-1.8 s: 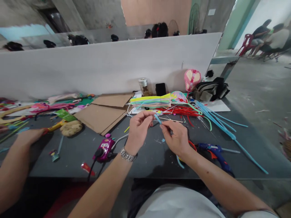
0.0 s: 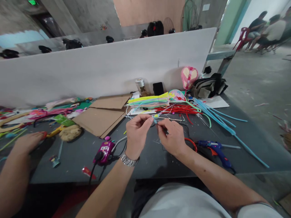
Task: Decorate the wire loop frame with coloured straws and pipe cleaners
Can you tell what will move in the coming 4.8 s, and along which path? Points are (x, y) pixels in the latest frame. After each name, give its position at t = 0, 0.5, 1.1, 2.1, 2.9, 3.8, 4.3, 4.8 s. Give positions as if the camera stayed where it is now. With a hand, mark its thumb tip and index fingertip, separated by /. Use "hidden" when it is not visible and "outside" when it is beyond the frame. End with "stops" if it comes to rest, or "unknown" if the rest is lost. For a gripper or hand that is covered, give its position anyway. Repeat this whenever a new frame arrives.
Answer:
left hand: (153, 117)/(152, 118) (153, 119)/(152, 119) (154, 119)/(153, 119) (152, 119)/(151, 121) (151, 119)/(150, 124) (147, 119)/(149, 118) (149, 118)/(150, 118) (150, 119)/(150, 119)
right hand: (160, 125)/(157, 127) (160, 124)/(158, 128) (159, 121)/(161, 114) (156, 121)/(155, 122) (156, 122)/(156, 124) (155, 121)/(155, 123) stops

